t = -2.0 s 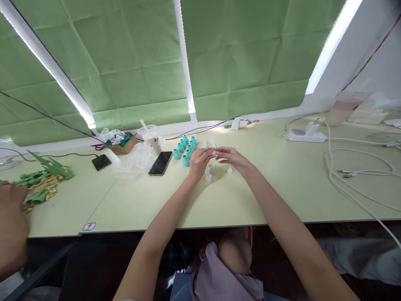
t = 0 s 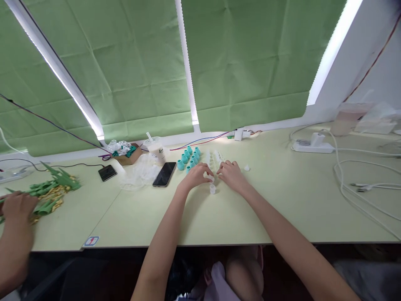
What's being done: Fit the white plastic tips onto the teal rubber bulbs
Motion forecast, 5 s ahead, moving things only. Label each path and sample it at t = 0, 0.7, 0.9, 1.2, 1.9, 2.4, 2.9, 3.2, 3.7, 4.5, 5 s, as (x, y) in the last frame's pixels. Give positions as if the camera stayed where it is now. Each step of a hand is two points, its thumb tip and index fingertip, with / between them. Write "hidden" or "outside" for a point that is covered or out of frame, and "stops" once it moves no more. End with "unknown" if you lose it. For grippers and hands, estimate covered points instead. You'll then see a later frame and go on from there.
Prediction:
translucent white plastic connector: (211, 178) (213, 170) (212, 169) (214, 167) (207, 164) (213, 169) (213, 167) (214, 166) stops
left hand: (213, 181)/(214, 177) (213, 172)/(211, 168) (215, 173)/(213, 167) (217, 171)/(215, 166) (208, 166)/(205, 162) (216, 171)/(213, 167) (217, 170)/(214, 165) (217, 167)/(215, 165) (218, 166)/(214, 164) stops
right hand: (220, 174)/(218, 175) (221, 166)/(222, 170) (222, 161)/(222, 164) (218, 166)/(218, 168) (219, 188)/(219, 188) (221, 164)/(219, 162) (217, 167)/(217, 166) (216, 167)/(217, 166) (218, 166)/(214, 162) stops

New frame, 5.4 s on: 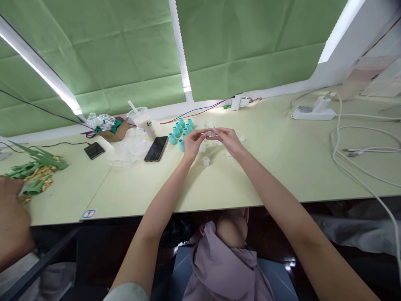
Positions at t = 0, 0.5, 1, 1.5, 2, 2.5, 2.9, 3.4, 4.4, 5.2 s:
white plastic tip: (242, 139) (242, 139) (242, 139) (242, 139) (241, 138) (214, 133) (214, 137) (216, 139) (221, 131) (218, 132)
translucent white plastic connector: (208, 135) (208, 135) (207, 133) (208, 133) (200, 134) (209, 134) (211, 137) (213, 140) (216, 132) (213, 133)
teal rubber bulb: (182, 145) (182, 145) (182, 145) (182, 145) (182, 145) (182, 145) (182, 145) (182, 145) (183, 145) (202, 138)
left hand: (209, 133)/(208, 131) (209, 136)/(208, 133) (210, 135)/(209, 129) (208, 133)/(209, 129) (198, 130)/(202, 125) (208, 136)/(209, 134) (212, 137)/(212, 137) (214, 138)/(215, 140) (186, 145)/(183, 141) (210, 139)/(206, 129)
right hand: (213, 129)/(209, 131) (211, 134)/(211, 130) (212, 134)/(208, 136) (214, 128)/(206, 130) (243, 140)/(239, 138) (213, 135)/(213, 131) (212, 138)/(213, 135) (214, 140)/(215, 138) (218, 133)/(215, 130) (214, 134)/(213, 130)

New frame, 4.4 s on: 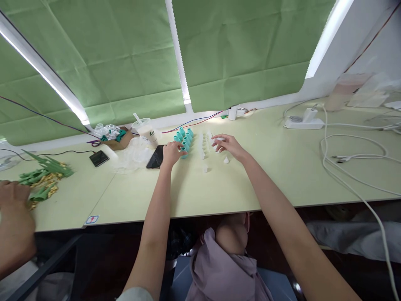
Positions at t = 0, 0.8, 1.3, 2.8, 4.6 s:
white plastic tip: (217, 140) (215, 141) (215, 143) (215, 143) (245, 124)
translucent white plastic connector: (213, 141) (210, 142) (210, 144) (211, 144) (244, 129)
teal rubber bulb: (184, 153) (200, 146) (200, 147) (203, 146) (242, 135)
left hand: (186, 153)/(183, 149) (208, 147)/(205, 138) (209, 147)/(204, 144) (211, 146)/(208, 140) (182, 141)/(187, 142)
right hand: (214, 142)/(212, 139) (211, 142)/(211, 139) (210, 146)/(210, 143) (212, 146)/(211, 137) (236, 135)/(239, 136)

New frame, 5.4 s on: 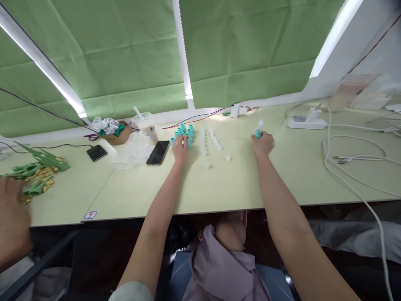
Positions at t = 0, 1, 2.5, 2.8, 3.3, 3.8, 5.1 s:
white plastic tip: (219, 149) (219, 149) (209, 143) (207, 143) (208, 144) (209, 144) (211, 145)
left hand: (185, 137)/(189, 140) (186, 137)/(190, 139) (213, 142)/(210, 139) (211, 143)/(209, 139) (212, 146)/(209, 140) (212, 145)/(211, 141) (211, 143)/(216, 142)
right hand: (253, 136)/(259, 134) (231, 133)/(231, 129) (214, 144)/(213, 143) (224, 146)/(223, 142) (216, 139)/(216, 138) (211, 143)/(210, 143) (214, 144)/(212, 143)

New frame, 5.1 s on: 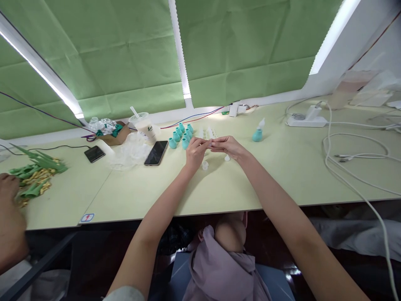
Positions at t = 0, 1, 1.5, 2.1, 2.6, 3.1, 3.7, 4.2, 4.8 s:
white plastic tip: (209, 145) (213, 140) (217, 139) (240, 141) stops
translucent white plastic connector: (202, 153) (202, 153) (202, 153) (202, 153) (202, 153) (200, 152) (203, 142) (204, 140) (205, 139)
left hand: (209, 143)/(214, 142) (211, 143)/(213, 138) (212, 144)/(211, 137) (198, 144)/(197, 140) (205, 153)/(203, 149) (203, 154)/(203, 150) (204, 142)/(202, 138) stops
right hand: (212, 144)/(210, 142) (217, 136)/(211, 136) (220, 136)/(220, 134) (240, 141)/(238, 136) (213, 146)/(211, 147) (214, 148)/(211, 149) (208, 138)/(206, 139) (207, 139)/(203, 136) (207, 138)/(205, 134)

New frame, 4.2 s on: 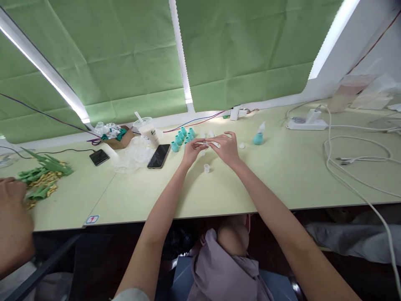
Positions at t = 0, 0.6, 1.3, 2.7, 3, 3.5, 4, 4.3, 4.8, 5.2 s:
white plastic tip: (242, 145) (242, 145) (242, 145) (242, 145) (242, 145) (242, 145) (243, 145) (243, 145) (218, 141) (216, 143)
left hand: (208, 145)/(206, 141) (207, 143)/(207, 141) (210, 144)/(208, 141) (208, 144)/(207, 139) (208, 144)/(208, 141) (209, 144)/(207, 139) (203, 140)/(202, 139) (199, 138)/(200, 137) (208, 143)/(209, 141) (210, 145)/(210, 143)
right hand: (209, 142)/(205, 140) (209, 142)/(207, 138) (208, 145)/(208, 142) (209, 142)/(208, 142) (208, 144)/(209, 144) (209, 143)/(209, 143) (219, 134)/(219, 135) (242, 143)/(242, 139) (216, 142)/(217, 139) (215, 144)/(215, 143)

